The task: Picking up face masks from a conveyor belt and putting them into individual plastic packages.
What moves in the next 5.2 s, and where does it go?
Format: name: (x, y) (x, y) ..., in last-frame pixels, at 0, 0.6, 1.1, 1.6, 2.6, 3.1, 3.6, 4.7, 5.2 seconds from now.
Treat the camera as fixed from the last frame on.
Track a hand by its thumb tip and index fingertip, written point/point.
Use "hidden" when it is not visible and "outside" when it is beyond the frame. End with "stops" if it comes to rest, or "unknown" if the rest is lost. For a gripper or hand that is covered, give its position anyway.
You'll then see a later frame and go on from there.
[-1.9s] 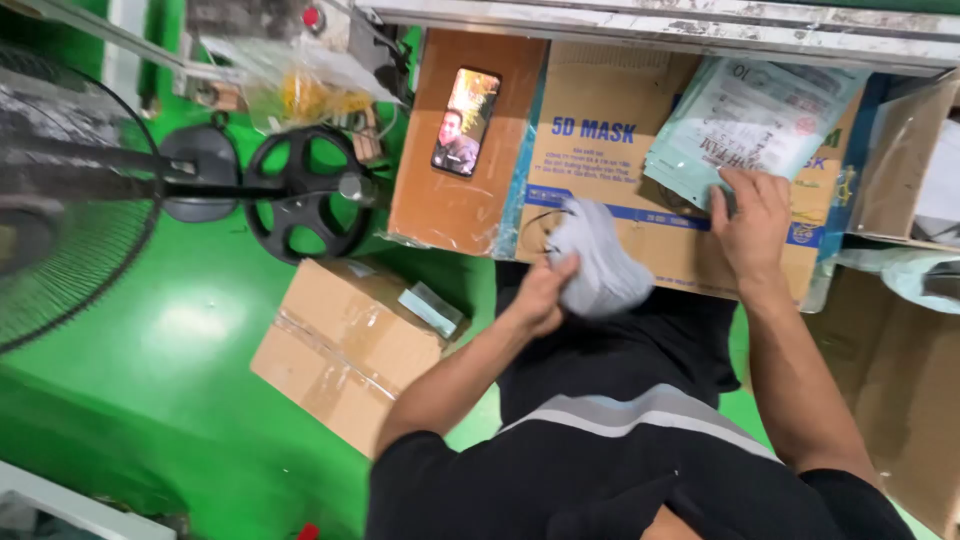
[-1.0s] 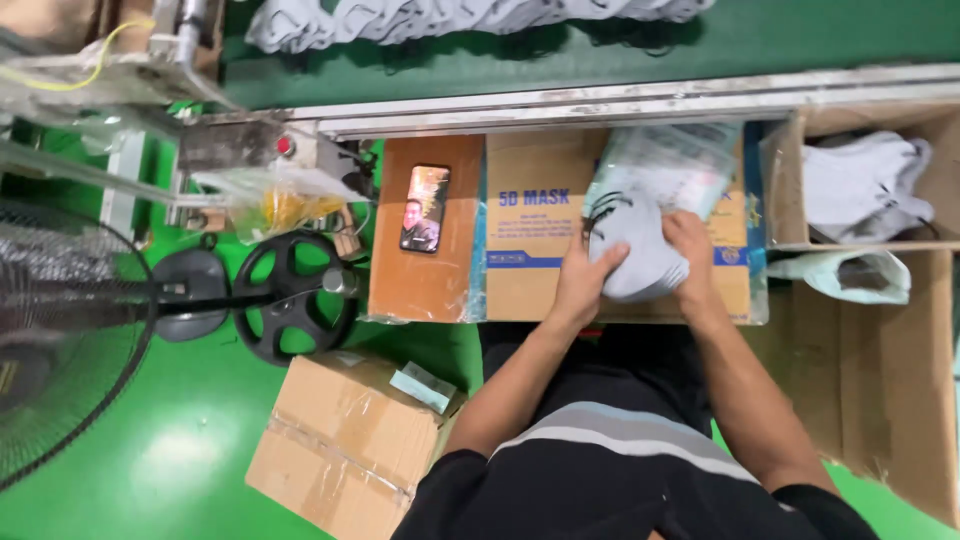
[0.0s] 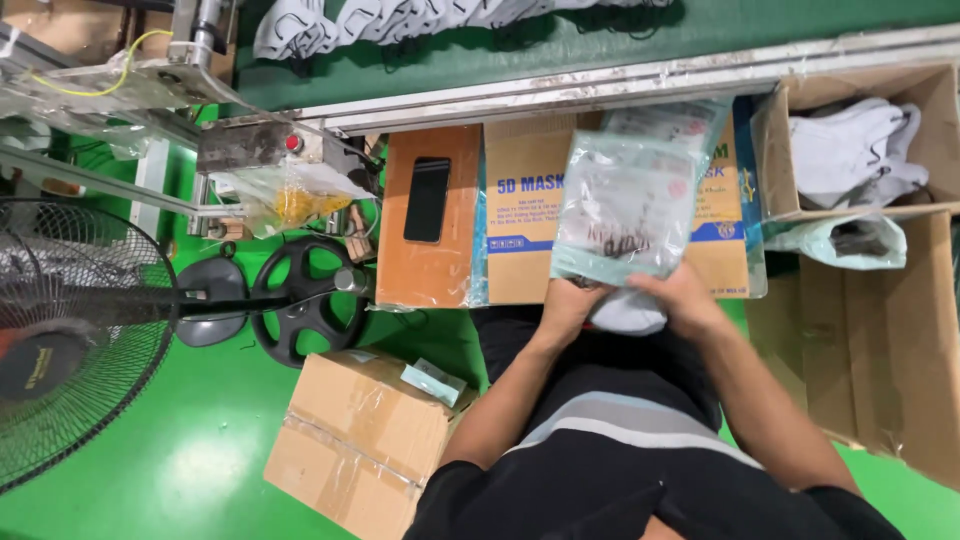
stack of grey face masks: (624, 285) (642, 202) (626, 285) (609, 305) (621, 287) hidden hidden hidden hidden
mint and clear plastic pouch: (624, 210) (636, 199) (620, 278) (609, 301) (621, 281) hidden hidden hidden hidden
stack of grey face masks: (624, 3) (624, 3) (624, 3) (624, 3) (624, 3) (624, 3) outside (533, 254) (526, 250)
left hand: (616, 282)/(608, 258) (550, 254)/(587, 253) (606, 289)/(608, 284) (588, 294)/(588, 285) (579, 285)/(559, 253) (684, 503)/(716, 504) outside (533, 286)/(486, 217) (522, 273)/(511, 236)
right hand: (642, 273)/(634, 242) (610, 263)/(606, 251) (640, 276)/(643, 258) (633, 288)/(630, 279) (685, 246)/(679, 238) (732, 177)/(745, 161) (649, 245)/(658, 218) (552, 278)/(550, 234) (558, 264)/(541, 224)

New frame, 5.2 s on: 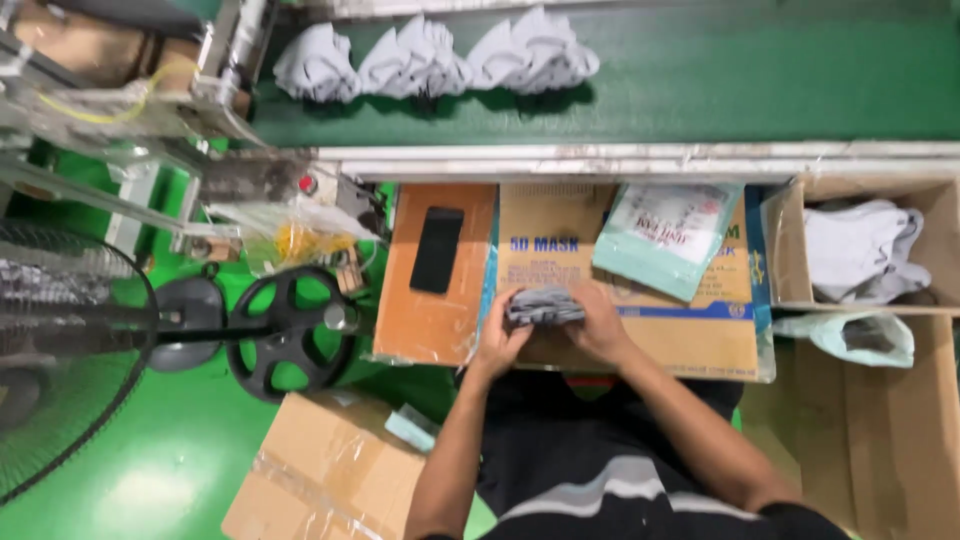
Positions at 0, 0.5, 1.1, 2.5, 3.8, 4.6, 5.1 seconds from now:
stack of grey face masks: (543, 307) (544, 303) (547, 293) (634, 313) (632, 299) (620, 299) (636, 282)
mint and clear plastic pouch: (666, 237) (666, 237) (656, 235) (633, 256) (657, 266) (650, 253) (649, 255)
left hand: (532, 327)/(522, 289) (530, 309)/(523, 290) (537, 294)/(535, 288) (611, 306)/(614, 304) (576, 314)/(589, 296) (572, 309)/(589, 297) (580, 305)/(577, 281)
right hand: (567, 320)/(554, 280) (583, 323)/(587, 287) (643, 291)/(644, 271) (662, 258)/(668, 255) (617, 318)/(615, 307) (617, 312)/(618, 296) (616, 311)/(619, 288)

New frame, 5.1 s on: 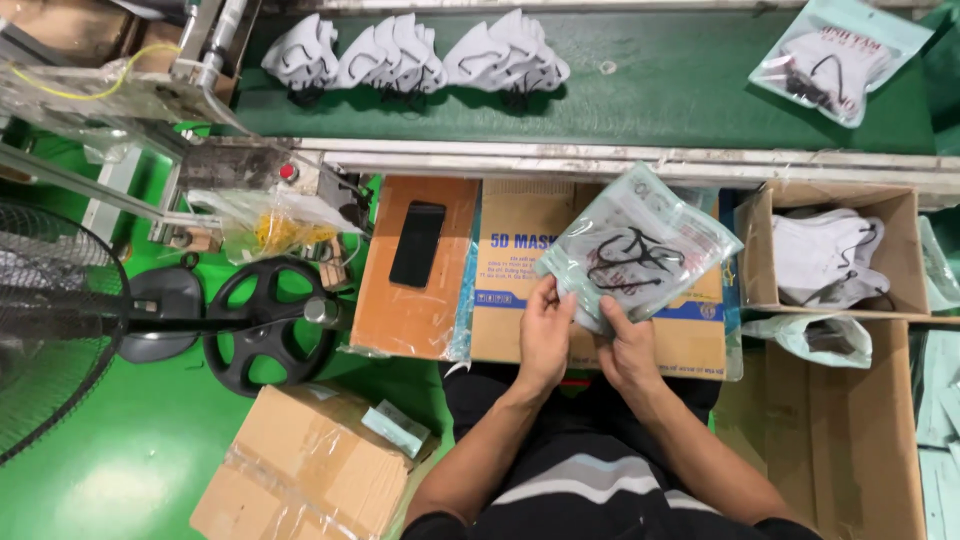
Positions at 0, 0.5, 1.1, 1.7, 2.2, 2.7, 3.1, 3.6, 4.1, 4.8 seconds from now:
stack of grey face masks: (627, 270) (639, 254) (587, 347) (597, 345) (602, 353) (596, 336) (598, 372) (607, 372) (814, 188) hidden
mint and clear plastic pouch: (638, 247) (636, 245) (579, 335) (598, 333) (602, 343) (596, 329) (598, 365) (607, 365) (804, 179) hidden
stack of grey face masks: (393, 57) (393, 57) (393, 57) (393, 57) (393, 57) (393, 57) (393, 57) (393, 57) (544, 25) (611, 180)
left hand: (570, 295)/(567, 272) (539, 295)/(571, 293) (559, 345)/(570, 330) (544, 325)/(546, 306) (554, 321)/(552, 309) (556, 311)/(547, 305) (579, 346)/(574, 337) (587, 344)/(593, 331) (542, 137)/(519, 65) (573, 243)/(600, 221)
right hand: (605, 301)/(608, 279) (589, 306)/(582, 292) (600, 341)/(605, 305) (654, 315)/(653, 304) (656, 309)/(658, 299) (648, 301)/(652, 293) (623, 339)/(627, 333) (621, 345)/(615, 332) (872, 219)/(864, 205) (614, 266)/(645, 218)

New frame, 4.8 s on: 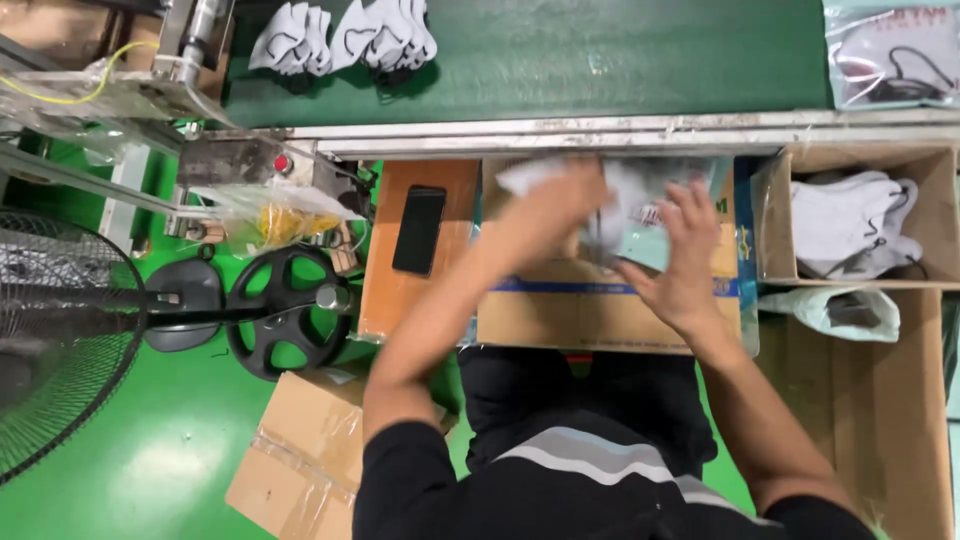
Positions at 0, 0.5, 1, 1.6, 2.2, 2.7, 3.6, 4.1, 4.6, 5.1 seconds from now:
stack of grey face masks: (567, 195) (512, 337) (516, 289) (537, 307) (537, 342) (583, 357) (372, 522) (429, 458) (581, 423) (689, 348)
mint and clear plastic pouch: (660, 207) (660, 207) (660, 207) (654, 212) (645, 219) (644, 248) (582, 297) (578, 288) (599, 317) (631, 336)
left hand: (581, 224)/(610, 201) (538, 323)/(507, 250) (522, 282)/(515, 269) (541, 281)/(545, 263) (561, 292)/(562, 267) (590, 301)/(589, 282) (552, 312)/(557, 279) (553, 311)/(562, 303) (557, 284)/(564, 268) (583, 342)/(580, 349)
right hand: (623, 250)/(655, 200) (561, 308)/(564, 259) (589, 287)/(595, 246) (650, 260)/(648, 246) (649, 252)/(646, 244) (644, 270)/(652, 273) (599, 302)/(609, 275) (590, 299)/(593, 282) (581, 343)/(592, 319) (606, 359)/(608, 338)

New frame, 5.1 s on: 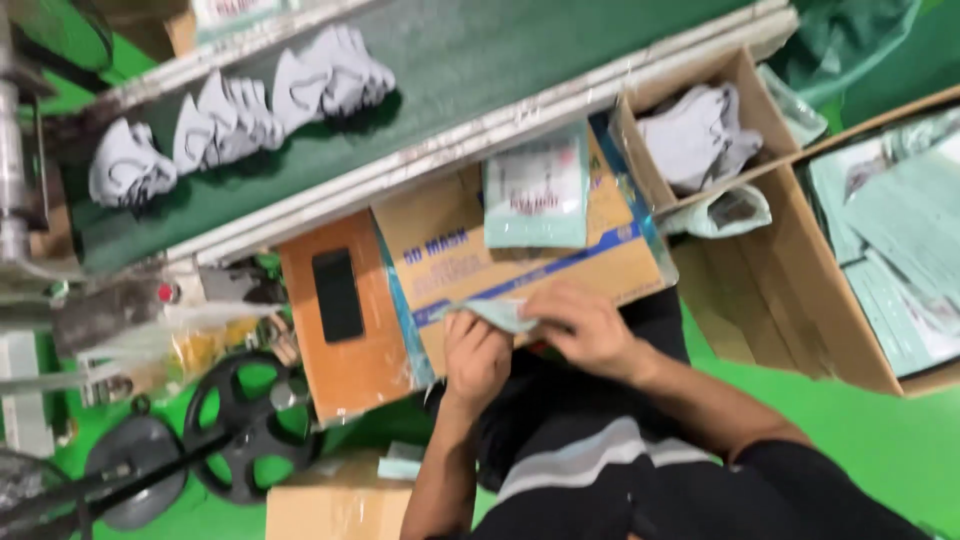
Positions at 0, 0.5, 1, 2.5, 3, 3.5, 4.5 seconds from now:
stack of grey face masks: (507, 318) (516, 287) (530, 319) (512, 325) hidden hidden hidden
mint and clear plastic pouch: (498, 314) (513, 282) (525, 311) (511, 320) hidden hidden hidden
stack of grey face masks: (331, 78) (331, 78) (331, 78) hidden hidden hidden (435, 239)
left hand: (508, 320)/(506, 329) (512, 302)/(460, 275) (473, 321)/(468, 311) (492, 321)/(488, 310) unknown
right hand: (535, 325)/(526, 306) (562, 301)/(559, 289) (569, 283)/(565, 278) (522, 301)/(518, 299) (687, 106)/(671, 98) (571, 188)/(573, 174) (526, 223)/(522, 208)

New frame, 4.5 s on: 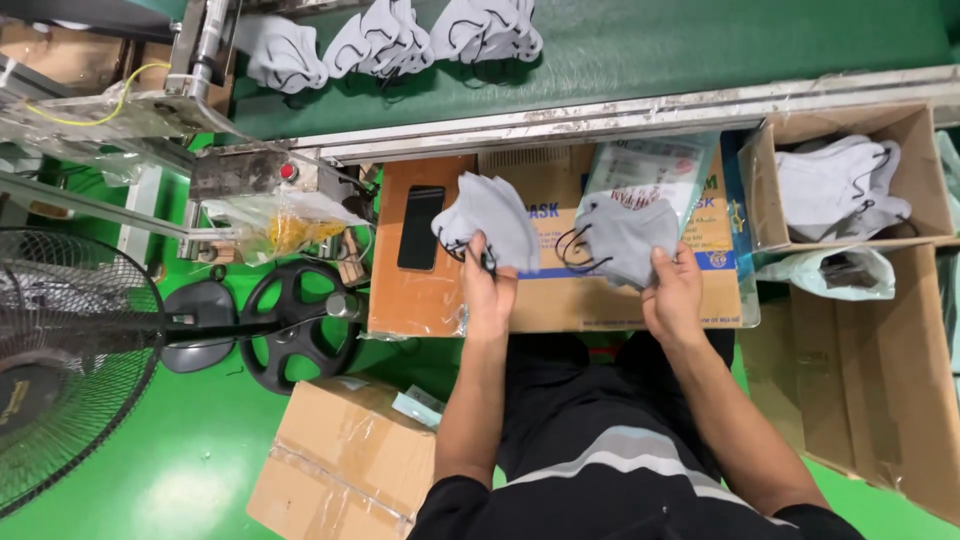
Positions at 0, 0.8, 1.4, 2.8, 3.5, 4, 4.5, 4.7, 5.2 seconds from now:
stack of grey face masks: (555, 233) (549, 266) (527, 261) (597, 276) (597, 269) (602, 267) (630, 273) (686, 282) (637, 259)
mint and clear plastic pouch: (650, 183) (650, 183) (651, 197) (636, 229) (638, 224) (638, 219) (637, 222) (702, 232) (605, 193)
large cardboard box of pouches: (885, 368) (885, 368) (885, 368) outside outside outside (951, 445) stops
left hand: (481, 237)/(489, 225) (545, 291)/(509, 233) (514, 268)/(514, 261) (580, 274)/(586, 267) (586, 265)/(590, 256) (584, 263)/(585, 261) (612, 274)/(618, 264) (661, 283)/(663, 260) (601, 254)/(597, 227)
right hand: (652, 250)/(653, 235) (561, 285)/(570, 226) (637, 242)/(639, 215) (899, 489)/outside outside unknown

